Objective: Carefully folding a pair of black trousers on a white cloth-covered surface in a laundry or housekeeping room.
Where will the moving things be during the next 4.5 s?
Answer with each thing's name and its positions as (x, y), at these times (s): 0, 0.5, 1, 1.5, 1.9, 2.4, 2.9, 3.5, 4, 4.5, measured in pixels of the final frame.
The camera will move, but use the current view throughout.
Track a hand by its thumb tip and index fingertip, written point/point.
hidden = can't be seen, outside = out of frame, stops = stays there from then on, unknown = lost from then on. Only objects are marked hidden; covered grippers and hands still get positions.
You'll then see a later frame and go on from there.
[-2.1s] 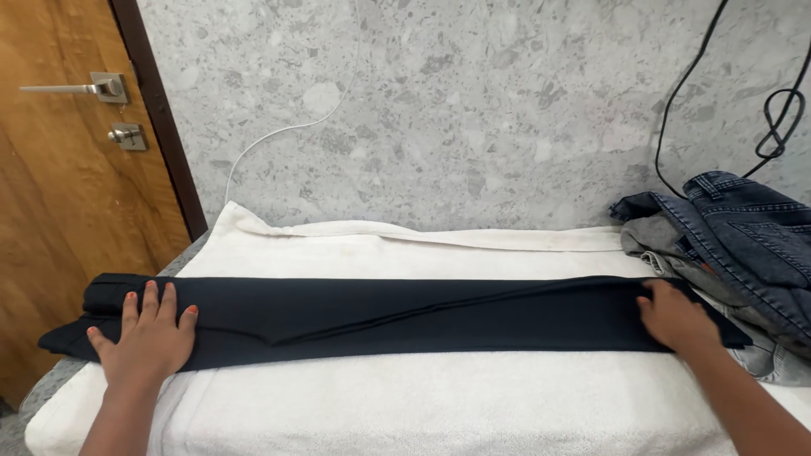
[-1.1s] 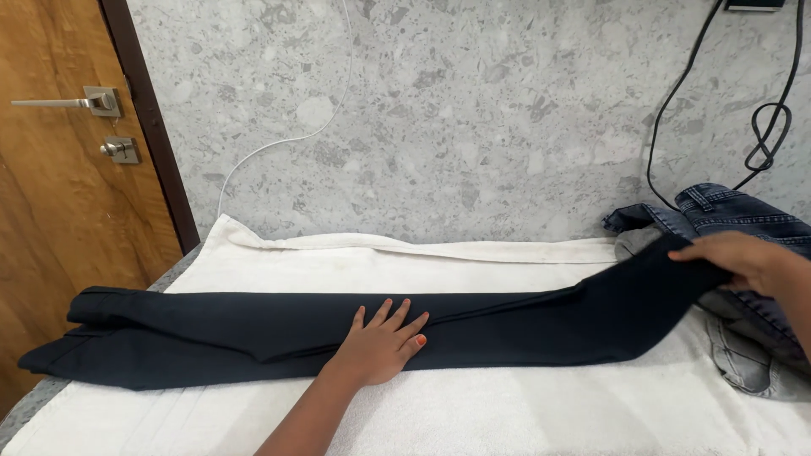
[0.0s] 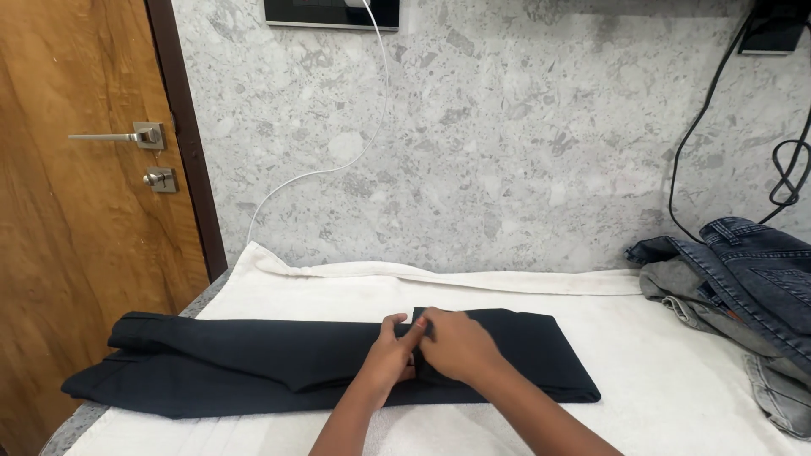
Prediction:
black trousers: (355, 362) (351, 361) (343, 362) (338, 372) (336, 367) (331, 367) (329, 360) (331, 357) (336, 362) (336, 363)
left hand: (420, 315)/(411, 319) (414, 348)/(420, 325) (414, 353)/(406, 323) (403, 350)/(383, 336) (396, 345)/(388, 353) (399, 347)/(379, 330) (388, 345)/(387, 337) (387, 341)/(392, 337) (401, 352)/(400, 344) (418, 350)/(418, 342)
right hand: (422, 333)/(425, 324) (520, 342)/(536, 316) (499, 361)/(523, 328) (539, 321)/(535, 328) (526, 318)/(535, 327) (549, 356)/(567, 332) (543, 391)/(553, 348) (563, 383)/(557, 358) (581, 386)/(559, 371) (566, 402)/(558, 379)

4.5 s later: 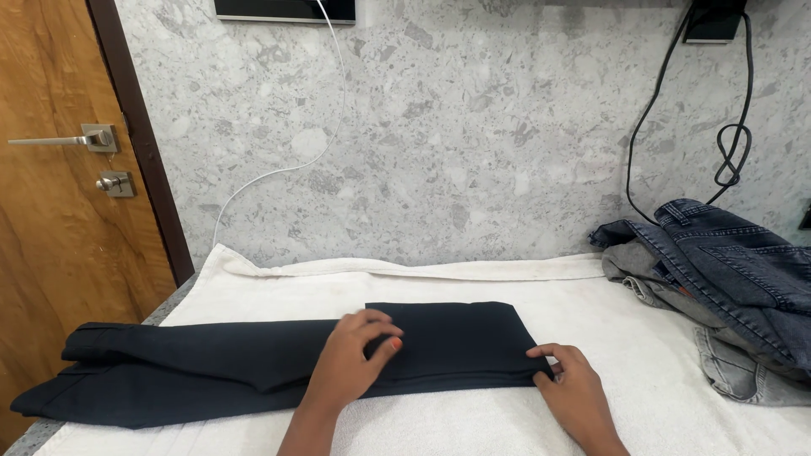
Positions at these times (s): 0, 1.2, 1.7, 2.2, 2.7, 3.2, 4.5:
left hand: (392, 342)/(392, 334) (427, 339)/(418, 310) (381, 327)/(366, 307) (415, 348)/(421, 325) (386, 334)/(364, 312) (446, 340)/(439, 314) (328, 335)/(333, 331)
right hand: (537, 381)/(530, 360) (433, 346)/(428, 311) (466, 329)/(484, 307) (427, 351)/(426, 322) (459, 332)/(472, 311) (446, 344)/(439, 326) (446, 341)/(458, 319)

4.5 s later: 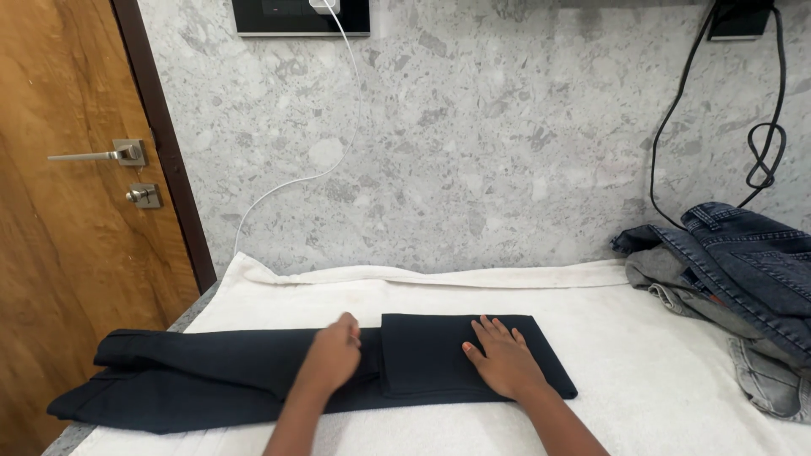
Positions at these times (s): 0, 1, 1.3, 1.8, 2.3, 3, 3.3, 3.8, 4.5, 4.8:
left hand: (348, 339)/(353, 336) outside (177, 348)/(180, 332) (296, 352)/(296, 356) (280, 345)/(290, 342) (6, 419)/(14, 442) (92, 404)/(96, 387) (382, 327)/(369, 353) (368, 337)/(364, 321) (368, 343)/(364, 338)
right hand: (465, 346)/(477, 324) (466, 346)/(476, 323) (467, 342)/(476, 319) (468, 344)/(476, 320) (470, 342)/(479, 319) (471, 345)/(479, 321) (472, 342)/(479, 319) (549, 326)/(552, 345) (525, 332)/(543, 347) (516, 339)/(535, 342)

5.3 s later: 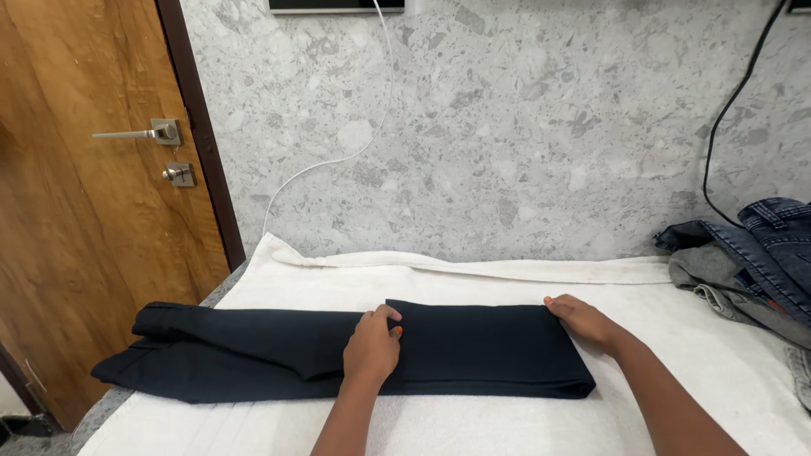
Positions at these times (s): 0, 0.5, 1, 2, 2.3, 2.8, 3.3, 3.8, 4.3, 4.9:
black trousers: (346, 352) (344, 348) (343, 346) (338, 351) (338, 351) (339, 357) (339, 357) (326, 356) stops
left hand: (395, 332)/(395, 321) (391, 324)/(386, 318) (391, 328)/(389, 317) (390, 331)/(392, 319) (392, 332)/(393, 320) (445, 328)/(444, 310) (443, 334)/(423, 313) (393, 330)/(366, 313) stops
right hand: (548, 299)/(545, 307) (551, 308)/(553, 311) (547, 383)/(556, 338) (541, 328)/(555, 322) (519, 337)/(535, 310) (502, 331)/(512, 304) (503, 337)/(518, 316) (545, 315)/(539, 314) (534, 309)/(537, 313) (542, 320)/(540, 314)

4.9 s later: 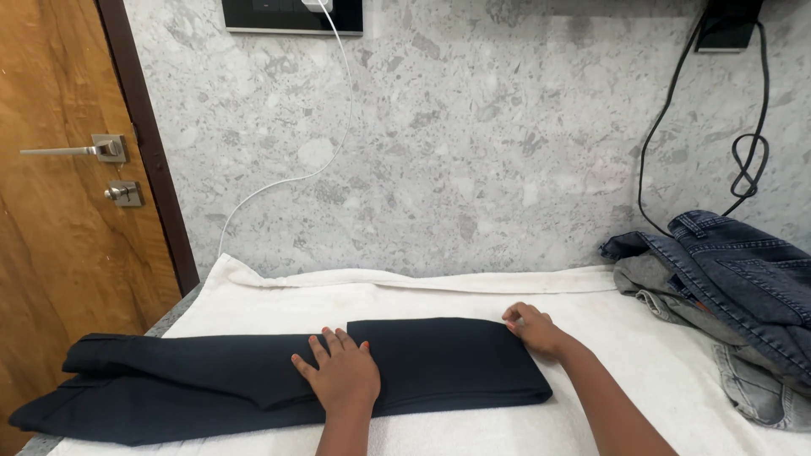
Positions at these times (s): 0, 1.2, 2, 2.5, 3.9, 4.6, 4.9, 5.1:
black trousers: (294, 377) (295, 384) (296, 378) (296, 378) (324, 386) (325, 373) (393, 346) (403, 383)
left hand: (364, 346)/(336, 331) (431, 368)/(413, 342) (418, 358)/(403, 333) (362, 345)/(339, 328) (108, 343)/(60, 386) (95, 284)/(85, 322) (171, 266)/(159, 301) (200, 316)/(179, 344)
right hand: (509, 327)/(506, 322) (483, 326)/(488, 335) (437, 353)/(450, 327) (505, 332)/(522, 319) (515, 353)/(549, 363) (545, 326)/(549, 328) (615, 314)/(613, 322) (611, 353)/(617, 350)

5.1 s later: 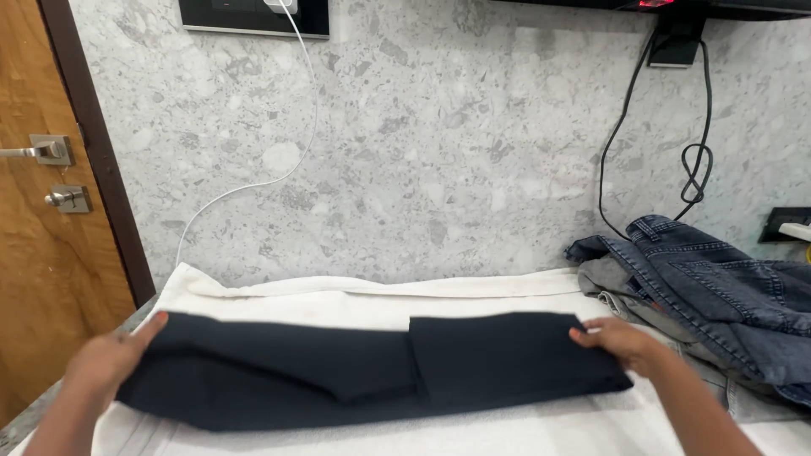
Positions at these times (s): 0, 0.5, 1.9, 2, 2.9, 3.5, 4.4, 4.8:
black trousers: (374, 374) (354, 375) (354, 375) (354, 375) (362, 370) stops
left hand: (162, 318)/(138, 349) (236, 308)/(232, 301) (385, 327)/(382, 326) (378, 314)/(374, 319) (411, 355)/(397, 356) (421, 384)/(408, 364) (489, 362)/(492, 352) (461, 370)/(442, 342)
right hand: (568, 336)/(574, 333) (504, 331)/(513, 315) (413, 368)/(426, 342) (417, 365)/(422, 349) (429, 385)/(425, 377) (443, 396)/(441, 398) (578, 380)/(583, 373) (579, 356)/(566, 352)

